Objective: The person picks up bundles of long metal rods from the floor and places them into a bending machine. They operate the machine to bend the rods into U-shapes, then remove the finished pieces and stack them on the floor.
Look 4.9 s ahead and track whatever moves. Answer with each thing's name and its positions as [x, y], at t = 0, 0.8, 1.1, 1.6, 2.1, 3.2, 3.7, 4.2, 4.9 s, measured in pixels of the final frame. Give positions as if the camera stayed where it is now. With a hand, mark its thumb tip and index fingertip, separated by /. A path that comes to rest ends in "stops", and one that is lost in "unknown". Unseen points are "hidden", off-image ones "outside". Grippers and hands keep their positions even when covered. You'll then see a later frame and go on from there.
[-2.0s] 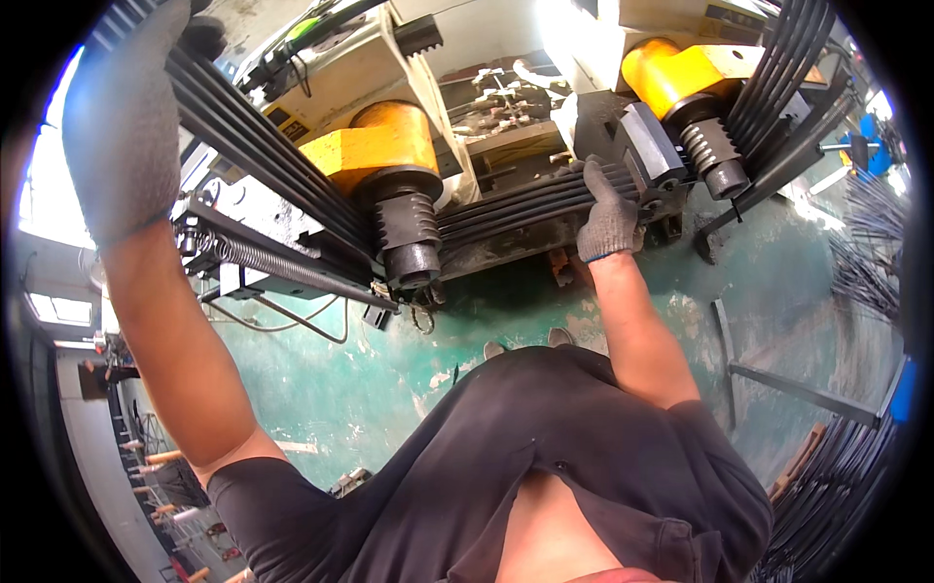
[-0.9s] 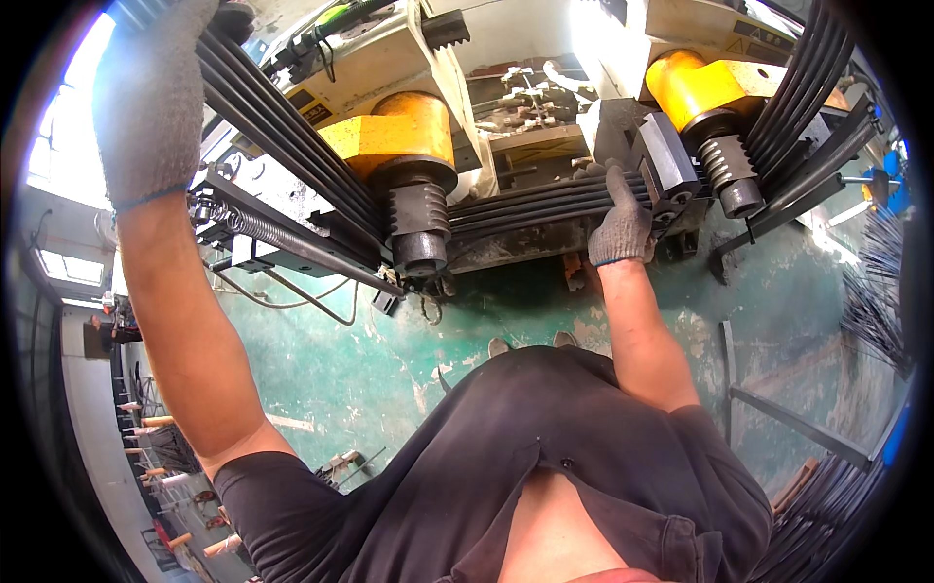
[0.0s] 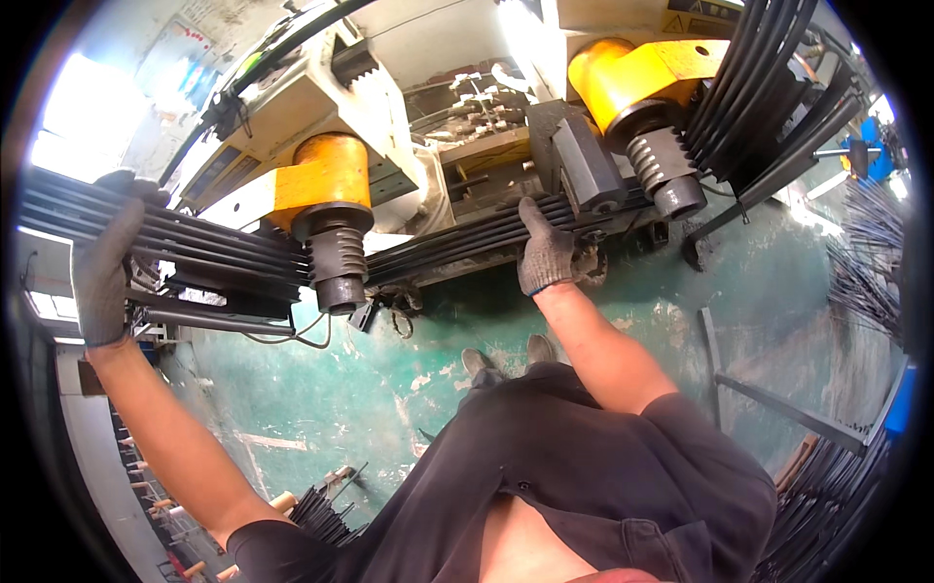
bundle of black metal rods: [489, 235] [451, 257] [419, 371] outside outside outside outside hidden hidden
left hand: [135, 203]/[143, 177] [121, 212]/[135, 197] [123, 356]/[132, 344] outside outside outside outside outside outside
right hand: [527, 202]/[540, 192] [533, 191]/[521, 195] [561, 245]/[536, 249] [450, 400]/[450, 404] [408, 559]/[425, 560] outside [378, 544]/[363, 532] [350, 528]/[343, 520] [337, 536]/[343, 531]

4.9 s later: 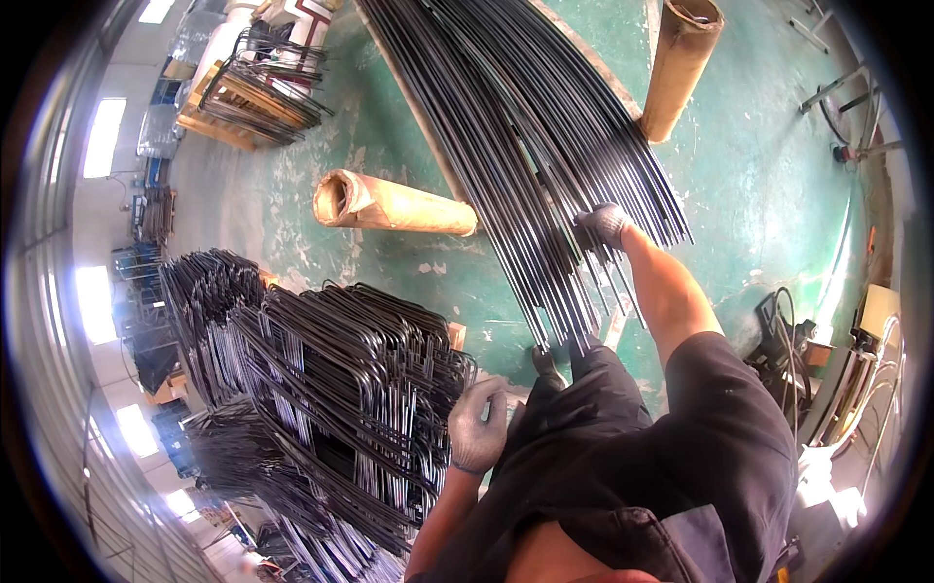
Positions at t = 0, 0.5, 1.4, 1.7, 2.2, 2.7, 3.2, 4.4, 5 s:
bundle of black metal rods: [514, 109] [513, 122] [576, 239] [580, 389] [634, 531] outside outside stops
left hand: [502, 394]/[500, 384] [520, 389]/[523, 378] [558, 311]/[564, 315] [571, 304]/[579, 317] [662, 454]/[666, 456] [782, 558]/[786, 553] unknown
right hand: [575, 212]/[579, 220] [577, 227]/[582, 227] [637, 475]/[654, 475] [604, 559]/[614, 565] [631, 567]/[632, 567] outside outside outside outside

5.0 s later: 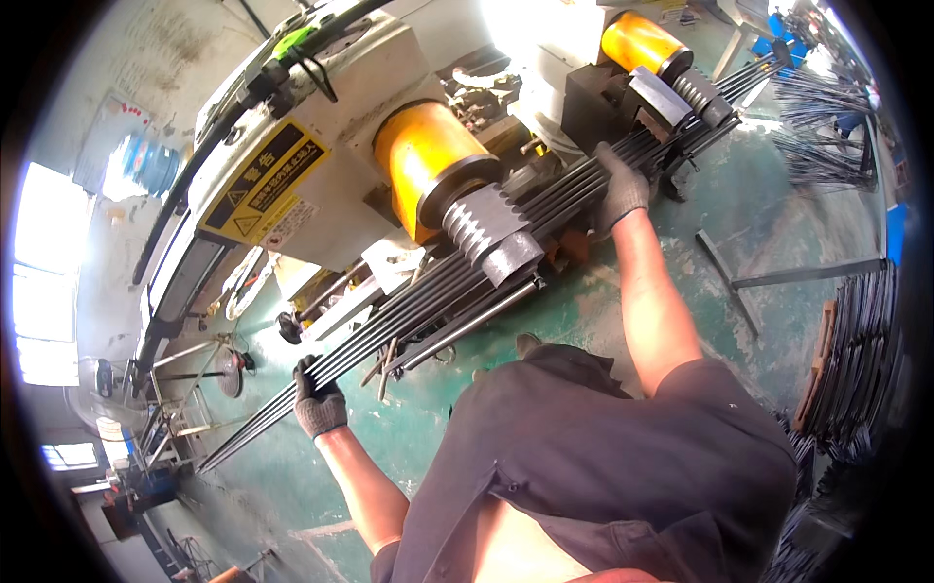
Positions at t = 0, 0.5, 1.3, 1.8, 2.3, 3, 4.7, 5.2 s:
bundle of black metal rods: [547, 208] [520, 233] [487, 268] [205, 461] [238, 413] [372, 233] [660, 152] [682, 143]
left hand: [296, 372]/[299, 363] [339, 352]/[343, 331] [262, 448]/[270, 429] [221, 465]/[220, 458] [221, 465]/[225, 452] [354, 403]/[350, 393] [471, 370]/[477, 361] [348, 384]/[357, 367]
right hand: [606, 146]/[605, 152] [575, 166]/[571, 174] [654, 153]/[639, 159] [620, 321]/[620, 326] [596, 331]/[595, 339] [610, 281]/[609, 293] [754, 351]/[734, 343] [621, 158]/[613, 168]

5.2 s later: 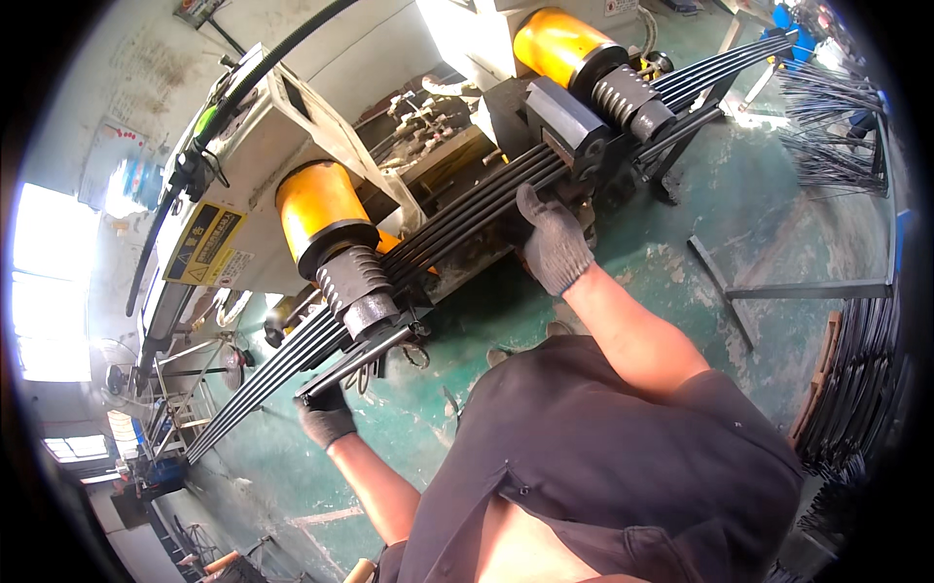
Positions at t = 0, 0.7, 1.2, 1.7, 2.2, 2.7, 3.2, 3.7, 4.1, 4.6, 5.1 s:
bundle of black metal rods: [474, 213] [454, 241] [429, 259] [443, 247] [443, 247] [445, 242] [450, 243] [459, 245] [467, 240] [470, 236] [549, 399]
left hand: [301, 397]/[307, 384] [143, 392]/[149, 375] [54, 286]/[67, 254] [92, 166]/[102, 137] [80, 183]/[81, 158] [91, 164]/[90, 145] [112, 222]/[117, 202] [137, 261]/[135, 218] [140, 264]/[139, 231] [147, 264]/[133, 245] outside
right hand: [523, 189]/[518, 199] [501, 167]/[506, 156] [499, 166]/[503, 152] [502, 168]/[506, 153] [501, 168]/[504, 152] [502, 167]/[507, 152] [503, 174]/[508, 159] [504, 180]/[506, 168] [500, 183]/[497, 173] [499, 183]/[498, 171] [564, 301]/[555, 300]

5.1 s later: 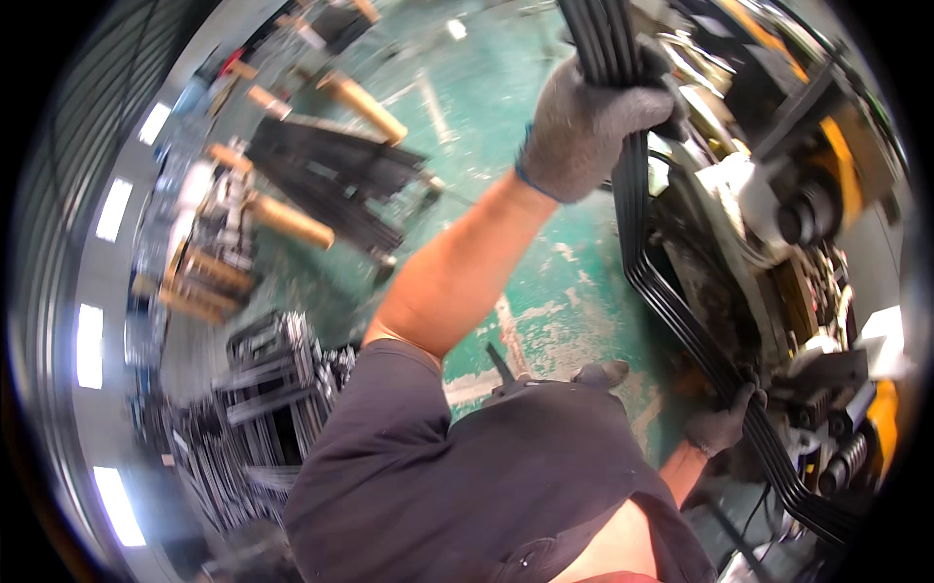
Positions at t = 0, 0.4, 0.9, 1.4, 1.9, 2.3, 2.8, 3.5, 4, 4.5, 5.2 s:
bundle of black metal rods: [715, 364] [571, 360] [438, 425] [410, 454] [380, 444] [380, 444] hidden hidden hidden hidden hidden
bundle of black metal rods: hidden hidden hidden hidden hidden hidden hidden [346, 166] [330, 159] [320, 164] [315, 161]
left hand: [660, 95]/[664, 72] [281, 296]/[278, 295] [287, 484]/[285, 486] [324, 526]/[325, 529] [288, 489]/[285, 489] [289, 341]/[287, 336] [323, 265]/[322, 261] [327, 234]/[327, 230] [331, 220]/[333, 217] [342, 226]/[345, 223] [344, 228]/[347, 226]
right hand: [753, 388]/[751, 381] [694, 287]/[682, 292] [414, 332]/[417, 349] [340, 409]/[355, 403] [376, 355]/[388, 342] [399, 217]/[410, 200] [399, 186]/[403, 181] [389, 189]/[398, 190] [374, 180]/[384, 184] [370, 178]/[376, 187] [364, 185]/[374, 192]

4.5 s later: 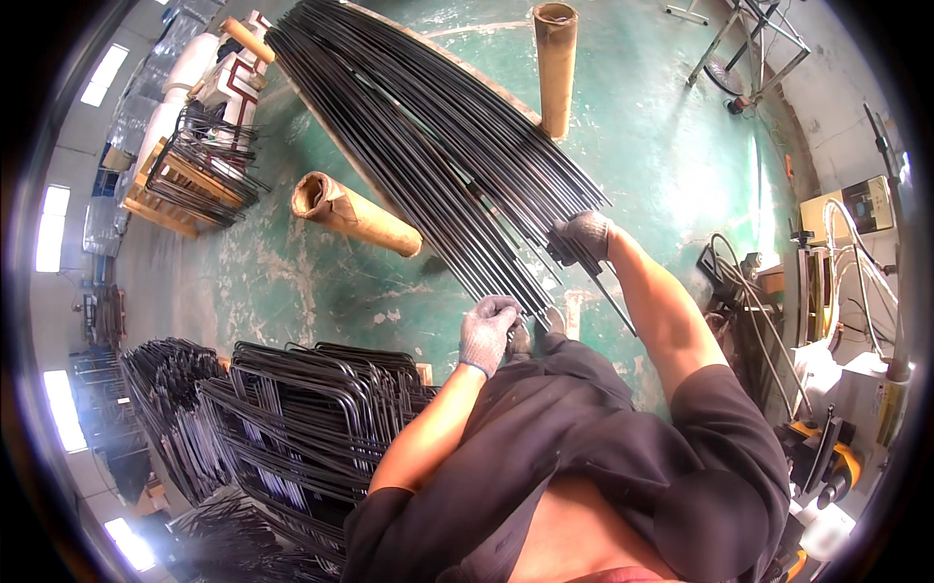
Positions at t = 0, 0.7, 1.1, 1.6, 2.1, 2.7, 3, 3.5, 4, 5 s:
bundle of black metal rods: [460, 143] [465, 144] [501, 231] [567, 327] [714, 438] [797, 477] [801, 472] [803, 495] [795, 505] [802, 493]
left hand: [511, 311]/[515, 306] [507, 310]/[511, 305] [511, 246]/[525, 250] [563, 273]/[562, 282] [780, 328]/[781, 328] [865, 337]/[866, 332] [844, 322]/[841, 331] [847, 291]/[847, 300] [842, 308]/[841, 317] [846, 327]/[843, 333]
right hand: [554, 224]/[554, 240] [556, 249]/[566, 265] [639, 455]/[654, 457] [649, 494]/[652, 495] [680, 535]/[683, 529] [742, 552]/[746, 541] [780, 534]/[775, 527] [791, 535]/[777, 532] [780, 542]/[777, 538] [781, 538]/[774, 535]

